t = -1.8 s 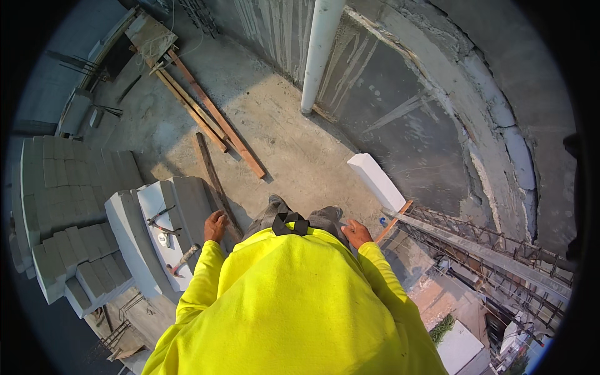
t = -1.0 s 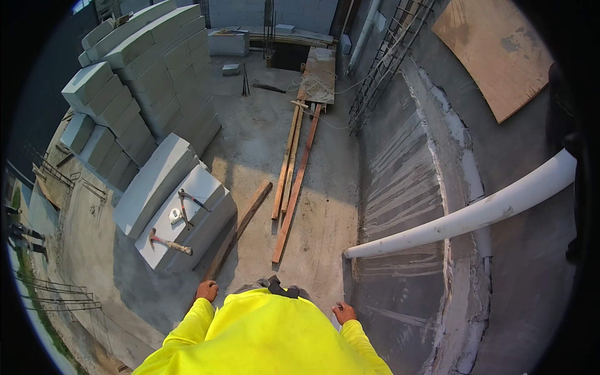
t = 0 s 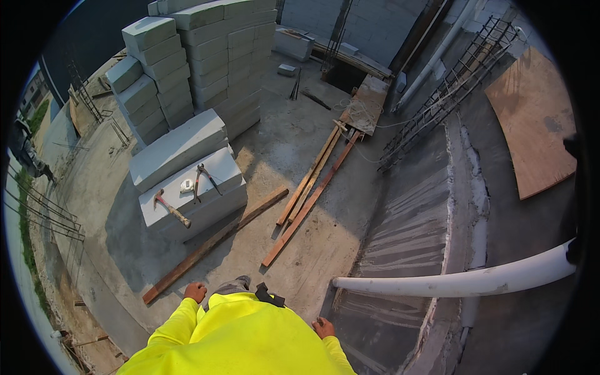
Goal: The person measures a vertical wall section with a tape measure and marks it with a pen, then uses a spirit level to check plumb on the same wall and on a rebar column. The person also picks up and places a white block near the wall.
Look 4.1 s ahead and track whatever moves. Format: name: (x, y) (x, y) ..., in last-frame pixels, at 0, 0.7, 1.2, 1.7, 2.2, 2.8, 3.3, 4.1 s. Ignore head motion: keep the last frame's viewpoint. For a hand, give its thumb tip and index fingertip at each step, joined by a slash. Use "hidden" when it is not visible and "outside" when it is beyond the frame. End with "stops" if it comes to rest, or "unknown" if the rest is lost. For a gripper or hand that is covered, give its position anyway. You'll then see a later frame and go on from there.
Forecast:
left hand: (204, 289)/(204, 288) (206, 281)/(206, 281) (206, 276)/(206, 275) (205, 270)/(206, 270) (207, 264)/(207, 265) (208, 263)/(209, 264) (251, 237)/(251, 238) (277, 239)/(277, 239)
right hand: (312, 322)/(318, 317) (309, 326)/(314, 322) (310, 319)/(315, 316) (310, 317)/(316, 314) (305, 320)/(311, 319) (300, 320)/(306, 319) (293, 326)/(300, 326) (239, 342)/(244, 346)

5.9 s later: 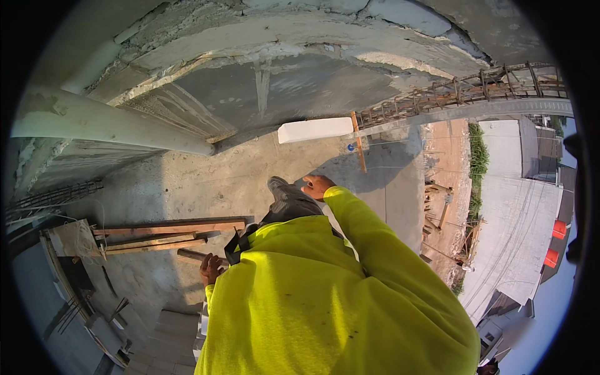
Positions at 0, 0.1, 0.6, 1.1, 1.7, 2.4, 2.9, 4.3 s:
left hand: (213, 256)/(211, 251) (214, 272)/(213, 268) (218, 314)/(218, 309) (240, 306)/(241, 303) (218, 294)/(220, 292) (159, 345)/(160, 343) outside outside
right hand: (302, 191)/(305, 179) (294, 201)/(297, 189) (278, 226)/(281, 221) (221, 203)/(219, 194) (151, 201)/(150, 195) (124, 271)/(123, 262) (110, 278)/(110, 274) (71, 263)/(71, 256)

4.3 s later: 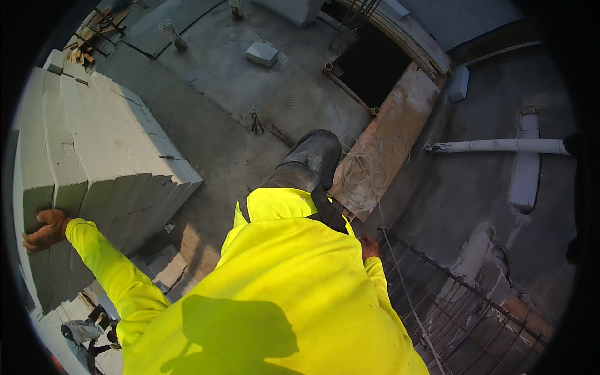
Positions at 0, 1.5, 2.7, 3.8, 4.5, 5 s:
left hand: (36, 210)/(25, 230) (39, 213)/(28, 225) (183, 137)/(186, 137) (226, 140)/(229, 139) (228, 147)/(225, 145) (196, 168)/(193, 163)
right hand: (356, 237)/(362, 231) (337, 252)/(345, 248) (284, 255)/(291, 252) (314, 243)/(321, 244) (316, 235)/(322, 232) (328, 174)/(330, 171)

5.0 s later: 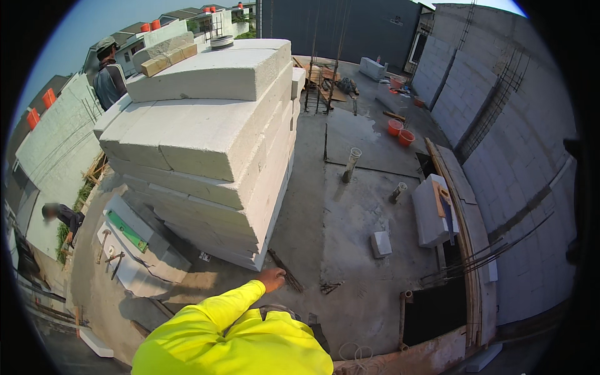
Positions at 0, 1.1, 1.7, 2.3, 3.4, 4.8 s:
green spirit level: (127, 231) (127, 231) (122, 228) (92, 260) (51, 313) hidden
left hand: (285, 279)/(284, 272) (156, 241)/(147, 244) (152, 244)/(144, 250) (121, 300)/(130, 289) (79, 358)/(80, 359) unknown
right hand: (336, 361)/(338, 360) (303, 340)/(308, 336) (292, 316)/(297, 314) (125, 259)/(128, 261) (54, 304)/(56, 306) (37, 309)/(36, 306)

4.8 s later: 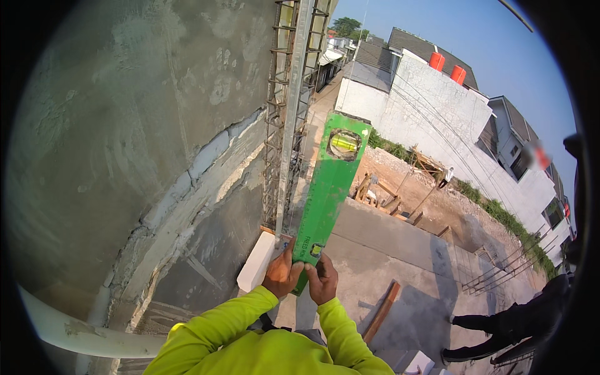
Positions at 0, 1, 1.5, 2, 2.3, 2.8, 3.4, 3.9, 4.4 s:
green spirit level: (315, 227) (316, 170) (325, 190) (308, 205) (293, 201) (295, 205) (294, 201) (298, 200) (299, 200)
left hand: (301, 265)/(294, 243) (288, 82)/(274, 72) (292, 94)/(282, 81) (274, 161)/(270, 151) (268, 216)/(268, 209) (272, 224)/(272, 219) (277, 224)/(276, 219) (282, 224)/(278, 217) (283, 224)/(280, 217)
right hand: (307, 266)/(313, 253) (318, 219)/(325, 208) (314, 239)/(323, 230) (303, 236)/(308, 227) (290, 228)/(295, 218) (290, 223)/(294, 215) (289, 222)/(293, 215) (289, 221)/(295, 215) (290, 225)/(297, 218)

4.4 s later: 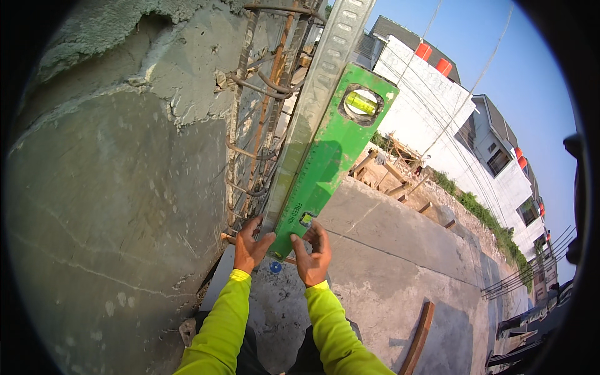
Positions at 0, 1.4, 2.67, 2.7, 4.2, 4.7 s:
green spirit level: (319, 176) (319, 176) (297, 255) (300, 263) hidden hidden
left hand: (272, 234)/(265, 216) (270, 235)/(264, 216) (253, 230)/(254, 221) (250, 233)/(252, 224) unknown
right hand: (292, 237)/(310, 222) (296, 244)/(323, 220) (279, 296)/(285, 281) (278, 304)/(284, 289) unknown

